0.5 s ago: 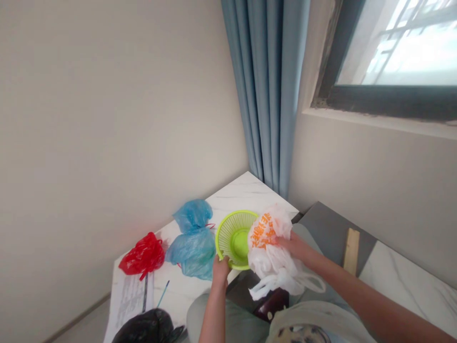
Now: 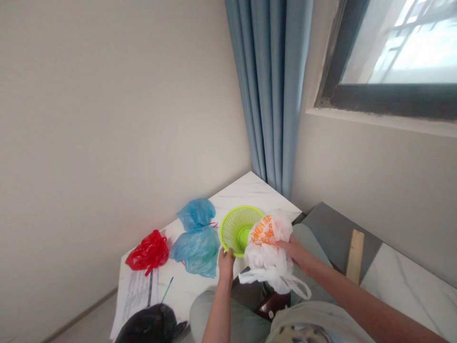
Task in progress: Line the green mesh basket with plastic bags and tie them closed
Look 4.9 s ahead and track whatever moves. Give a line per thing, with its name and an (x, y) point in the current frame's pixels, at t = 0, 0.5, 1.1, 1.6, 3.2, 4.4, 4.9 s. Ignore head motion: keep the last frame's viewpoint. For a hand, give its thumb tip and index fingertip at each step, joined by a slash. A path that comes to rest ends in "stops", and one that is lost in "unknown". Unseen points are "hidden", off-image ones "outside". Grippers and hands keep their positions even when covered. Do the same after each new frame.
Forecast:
white plastic bag with orange print: (271, 251) (266, 270) (263, 295) (250, 292) (246, 272) (260, 281) (262, 277)
left hand: (234, 247)/(231, 244) (264, 299)/(267, 275) (251, 302)/(250, 296) (204, 290)/(203, 284) unknown
right hand: (275, 243)/(272, 234) (264, 250)/(258, 246) (277, 283)/(272, 277) (284, 252)/(279, 248) (268, 250)/(263, 230) (273, 250)/(271, 252) (277, 256)/(271, 256)

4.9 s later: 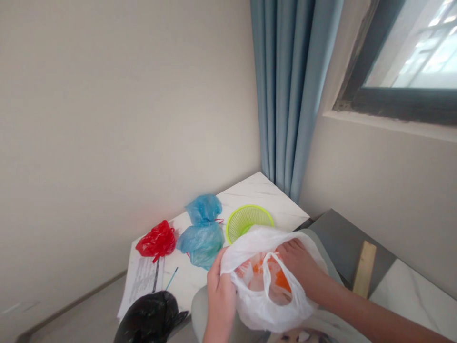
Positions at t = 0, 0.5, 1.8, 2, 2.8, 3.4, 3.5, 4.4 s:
white plastic bag with orange print: (268, 276) (246, 237) (250, 232) (249, 230) (247, 234) (258, 230) stops
green mesh basket: (249, 220) (249, 220) (249, 220) (249, 220) (249, 220) (249, 220) (249, 220) (254, 232)
left hand: (231, 257)/(234, 248) (211, 235)/(210, 217) unknown
right hand: (283, 258)/(277, 257) (278, 229)/(281, 212) (251, 225)/(249, 224) (251, 224)/(248, 218) (255, 235)/(255, 234) (290, 208)/(289, 205) (290, 210)/(285, 206) (271, 218)/(266, 214)

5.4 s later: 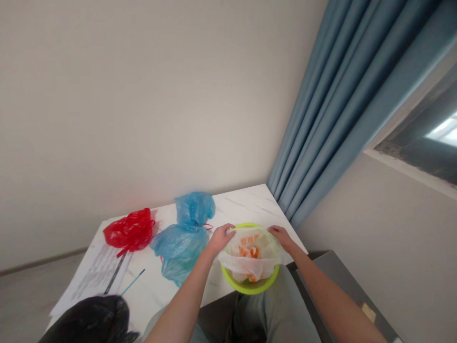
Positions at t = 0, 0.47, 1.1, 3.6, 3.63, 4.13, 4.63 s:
white plastic bag with orange print: (251, 252) (251, 253) (250, 256) (251, 255) (252, 254) (246, 255) (247, 264)
left hand: (235, 231)/(235, 231) (231, 226)/(231, 230) (233, 239)/(233, 233) (237, 280)/(234, 287) (236, 279)/(234, 286) (217, 262)/(216, 261) (231, 257)/(225, 242)
right hand: (268, 229)/(268, 233) (260, 235)/(262, 236) (276, 242)/(274, 235) (265, 275)/(268, 282) (265, 275)/(268, 281) (268, 301)/(268, 306) (251, 251)/(251, 255)

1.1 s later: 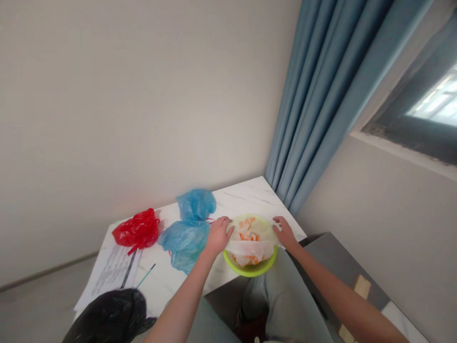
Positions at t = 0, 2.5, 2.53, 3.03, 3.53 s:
left hand: (233, 227)/(233, 223) (240, 263)/(238, 270) (240, 262)/(238, 269) (220, 250)/(220, 249) (233, 243)/(226, 231)
right hand: (273, 227)/(272, 221) (266, 257)/(268, 262) (266, 257)/(269, 262) (269, 279)/(270, 282) (250, 237)/(250, 240)

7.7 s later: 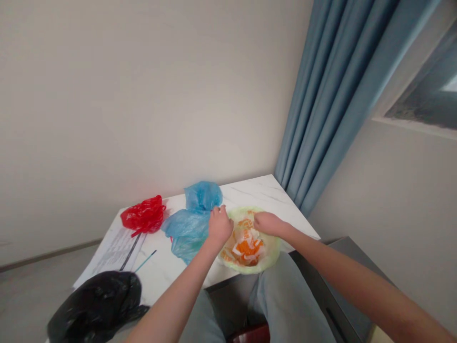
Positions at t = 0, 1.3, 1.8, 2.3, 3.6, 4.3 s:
left hand: (230, 219)/(228, 208) (224, 235)/(222, 229) (225, 235)/(219, 227) (231, 216)/(226, 217) stops
right hand: (255, 226)/(256, 225) (256, 218)/(267, 214) unknown

